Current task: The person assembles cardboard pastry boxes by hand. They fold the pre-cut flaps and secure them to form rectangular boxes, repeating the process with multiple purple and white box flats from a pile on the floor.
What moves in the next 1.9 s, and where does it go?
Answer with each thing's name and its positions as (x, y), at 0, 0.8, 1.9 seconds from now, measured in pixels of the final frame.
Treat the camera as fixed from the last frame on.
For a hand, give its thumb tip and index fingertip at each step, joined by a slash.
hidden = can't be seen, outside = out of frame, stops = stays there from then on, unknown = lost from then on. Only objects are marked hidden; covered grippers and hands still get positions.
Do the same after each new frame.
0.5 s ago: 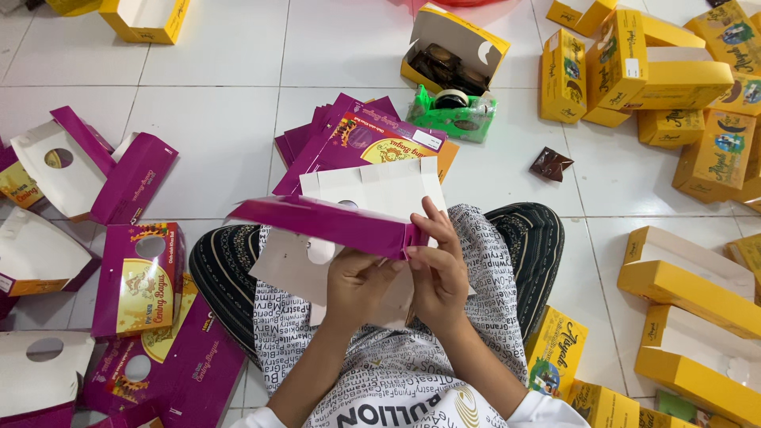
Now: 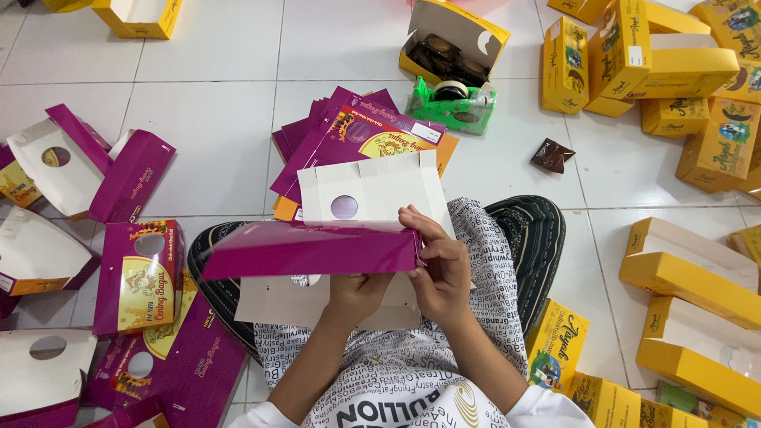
purple and white partly folded pastry box: (323, 262) (365, 207) (405, 191)
left hand: (395, 262)/(394, 261) (418, 291)/(412, 253) (392, 257)/(393, 236)
right hand: (409, 275)/(421, 262) (403, 269)/(430, 200) (397, 245)/(391, 258)

